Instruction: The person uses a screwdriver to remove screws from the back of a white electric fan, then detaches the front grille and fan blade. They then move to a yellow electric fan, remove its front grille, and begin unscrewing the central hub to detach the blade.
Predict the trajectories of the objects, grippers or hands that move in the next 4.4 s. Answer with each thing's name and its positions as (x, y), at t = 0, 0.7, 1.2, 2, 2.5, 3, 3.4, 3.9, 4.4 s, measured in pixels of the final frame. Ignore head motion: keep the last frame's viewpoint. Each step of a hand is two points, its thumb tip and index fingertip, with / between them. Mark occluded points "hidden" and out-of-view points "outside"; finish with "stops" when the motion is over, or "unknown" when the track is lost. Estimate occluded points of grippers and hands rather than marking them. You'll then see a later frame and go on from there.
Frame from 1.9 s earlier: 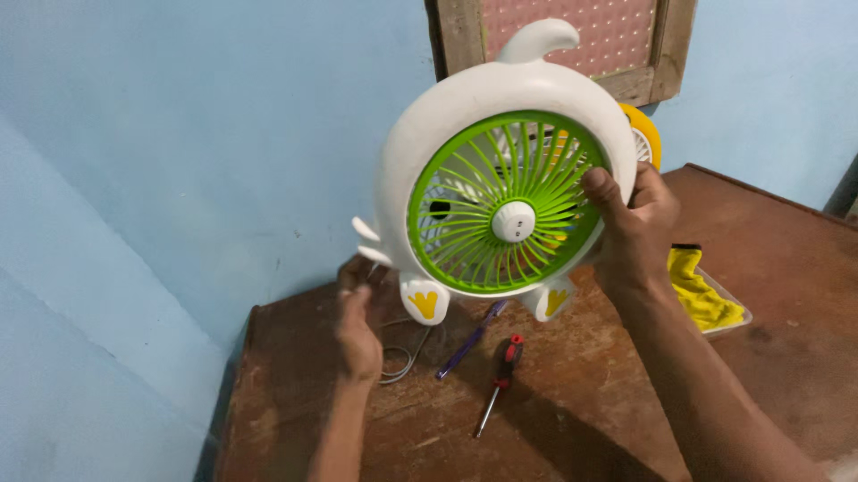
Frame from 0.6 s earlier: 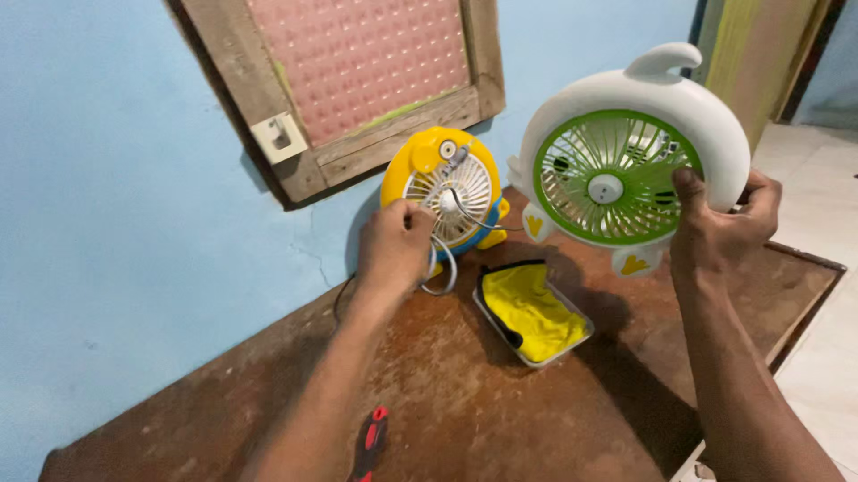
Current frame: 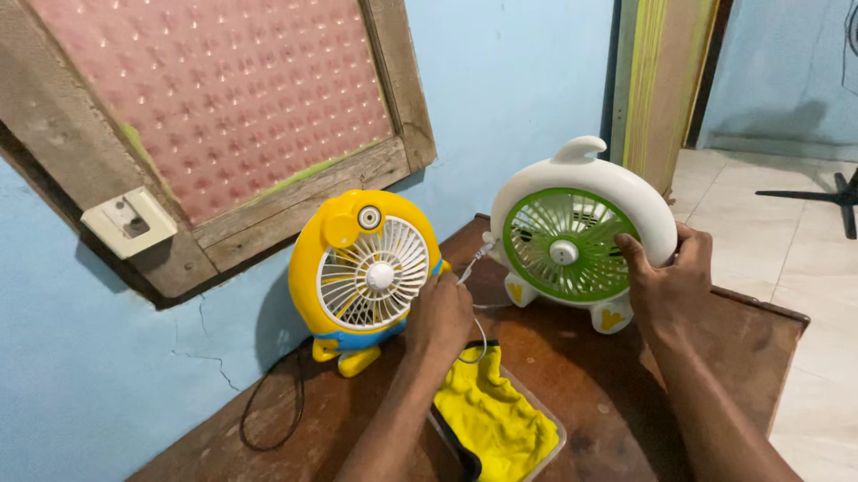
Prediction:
white and green desk fan: (579, 241) (573, 229) (580, 213) (523, 188) (521, 187) (471, 241) stops
grey power cord: (475, 328) (490, 287) (512, 302) stops
yellow and blue desk fan: (369, 274) (369, 274) (369, 274) (383, 262) (356, 277) (210, 420) outside outside outside
round white fan grille: (374, 273) (374, 273) (374, 273) (385, 261) (353, 281) (182, 449) outside outside outside
small white hub cap: (381, 274) (381, 274) (381, 274) (389, 265) (361, 284) (200, 444) outside outside outside
left hand: (460, 284)/(456, 289) (476, 282)/(462, 286) (373, 259)/(289, 240) (342, 287)/(297, 267) (331, 319)/(302, 300) (217, 425)/(189, 401) outside outside outside
right hand: (618, 239)/(666, 233) (611, 263)/(674, 220) (617, 254)/(669, 224) (569, 216)/(602, 177) (572, 250)/(589, 215) (599, 288)/(609, 269) (427, 438)/(416, 431) outside outside

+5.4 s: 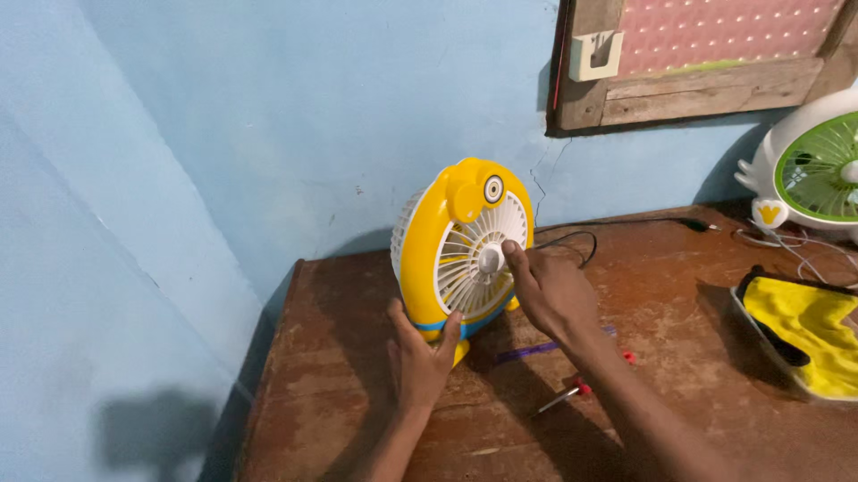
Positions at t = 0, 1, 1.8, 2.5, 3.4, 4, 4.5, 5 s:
yellow and blue desk fan: (465, 254) (453, 243) (477, 269) (483, 275) stops
round white fan grille: (483, 258) (455, 233) (493, 270) (499, 277) stops
small white hub cap: (493, 257) (461, 223) (501, 269) (510, 278) (515, 278) (512, 278) (511, 283) (546, 263)
left hand: (458, 318)/(402, 294) (417, 270)/(394, 256) (454, 324)/(405, 291) (455, 336)/(402, 303) (458, 335)/(405, 303) (455, 336)/(404, 303) (455, 337)/(406, 303) (448, 336)/(405, 303)
right hand: (509, 245)/(519, 278) (452, 238)/(471, 208) (496, 290)/(508, 249) (507, 303)/(518, 264) (519, 315)/(524, 261) (510, 300)/(520, 253) (522, 318)/(513, 264) (538, 282)/(556, 245)

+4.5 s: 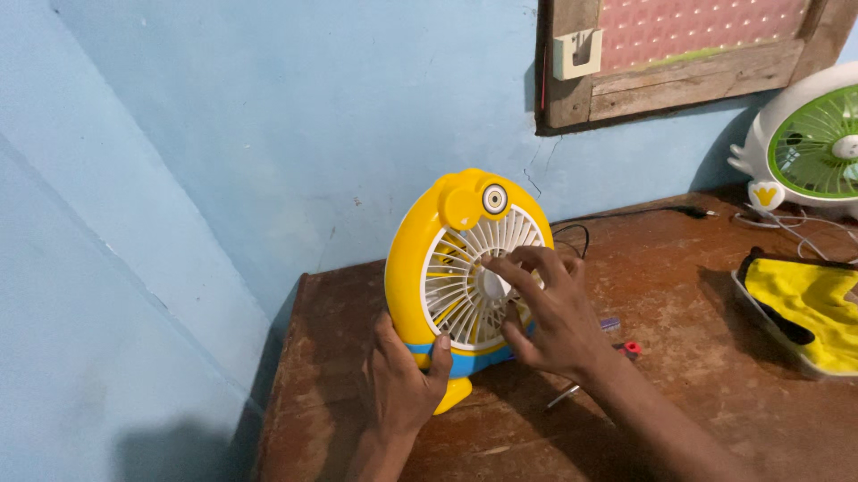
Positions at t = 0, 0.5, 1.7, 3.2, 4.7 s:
small white hub cap: (495, 283) (529, 262) hidden hidden (617, 299)
left hand: (444, 339)/(395, 308) (437, 338)/(394, 308) (413, 333)/(391, 305) stops
right hand: (508, 316)/(494, 264) (523, 280)/(538, 243) (563, 310)/(565, 301) (551, 322)/(563, 319) (521, 320)/(535, 284)

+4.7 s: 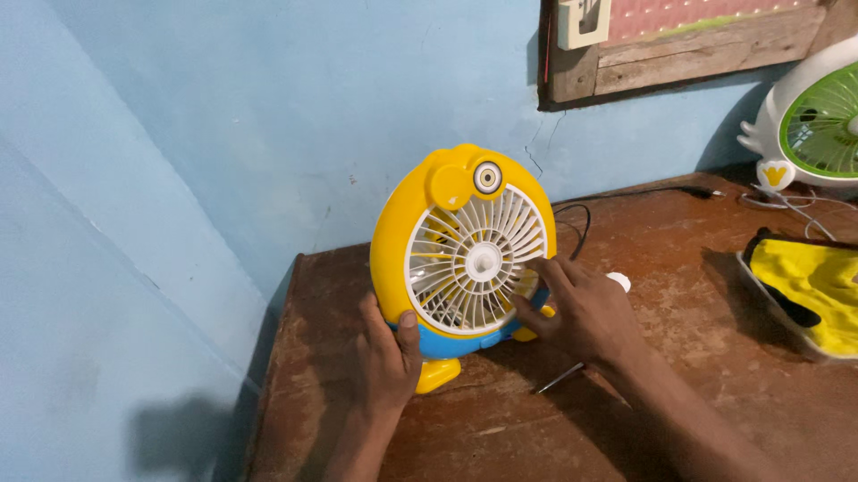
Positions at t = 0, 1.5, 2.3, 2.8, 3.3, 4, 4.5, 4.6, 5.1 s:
yellow and blue desk fan: (464, 257) (441, 249) (436, 258) (422, 256) (432, 250) (426, 255) (432, 245) (434, 245) (435, 254)
red and black screwdriver: (566, 374) (566, 374) (566, 374) (566, 374) (598, 368) (507, 321) (531, 288) (528, 288) (508, 286)
round white fan grille: (477, 261) (571, 222) (641, 239) (641, 248) stops
left hand: (409, 314)/(386, 288) (394, 306)/(371, 284) (385, 308)/(355, 293) (374, 308)/(347, 293) (386, 306)/(339, 283) (418, 309)/(416, 268) (447, 314)/(439, 267) (448, 314)/(443, 266) (447, 312)/(437, 270)
right hand: (517, 303)/(532, 267) (618, 265)/(620, 231) (639, 272)/(680, 276) (584, 328)/(573, 297) (597, 377)/(588, 360) (553, 336)/(546, 322) (546, 292)/(559, 268) (543, 290)/(557, 266) (536, 313)/(553, 290)

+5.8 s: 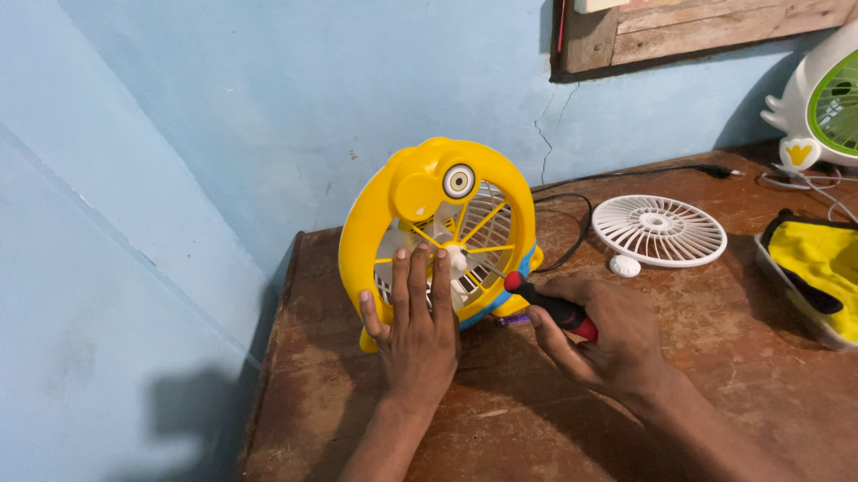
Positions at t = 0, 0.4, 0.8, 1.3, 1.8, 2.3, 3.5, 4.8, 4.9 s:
red and black screwdriver: (536, 297) (531, 298) (516, 301) (512, 304) (530, 290) (529, 289) (533, 288) stops
right hand: (533, 313)/(552, 288) (527, 315)/(545, 290) (518, 326)/(533, 296) (530, 336)/(534, 298) (547, 298)/(569, 248) (538, 296)/(563, 236) (548, 304)/(577, 245) (565, 291)/(586, 225) (559, 284)/(572, 225)

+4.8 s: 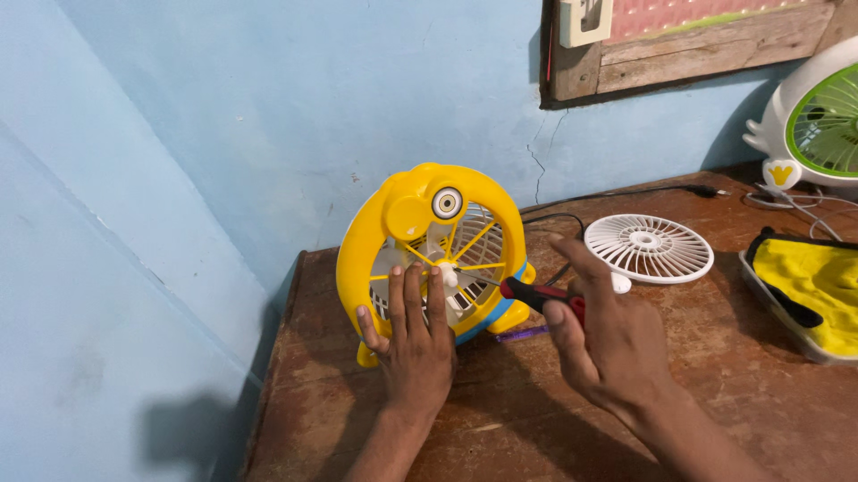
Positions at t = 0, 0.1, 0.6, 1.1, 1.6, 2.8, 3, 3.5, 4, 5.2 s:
red and black screwdriver: (527, 295) (526, 295) (530, 296) (528, 298) (531, 293) (612, 242) (619, 238) (676, 236) hidden (614, 346)
small white hub cap: (621, 283) (621, 283) (621, 283) (621, 283) (621, 283) (621, 283) (621, 283) (621, 283) (609, 278) (546, 306)
left hand: (434, 319)/(431, 274) (432, 315)/(433, 272) (434, 317)/(432, 273) (435, 316)/(434, 273) (458, 303)/(441, 263) (455, 277)/(449, 270) (456, 276)/(449, 268) (451, 273)/(447, 266) (448, 277)/(447, 265) (460, 279)/(450, 271)
right hand: (554, 304)/(571, 241) (548, 296)/(559, 241) (544, 300)/(578, 244) (542, 314)/(574, 253) (545, 307)/(576, 248) (646, 231)/(642, 239) (656, 226)/(650, 235) (686, 209)/(684, 219) (603, 279)/(612, 269) (559, 293)/(562, 310)

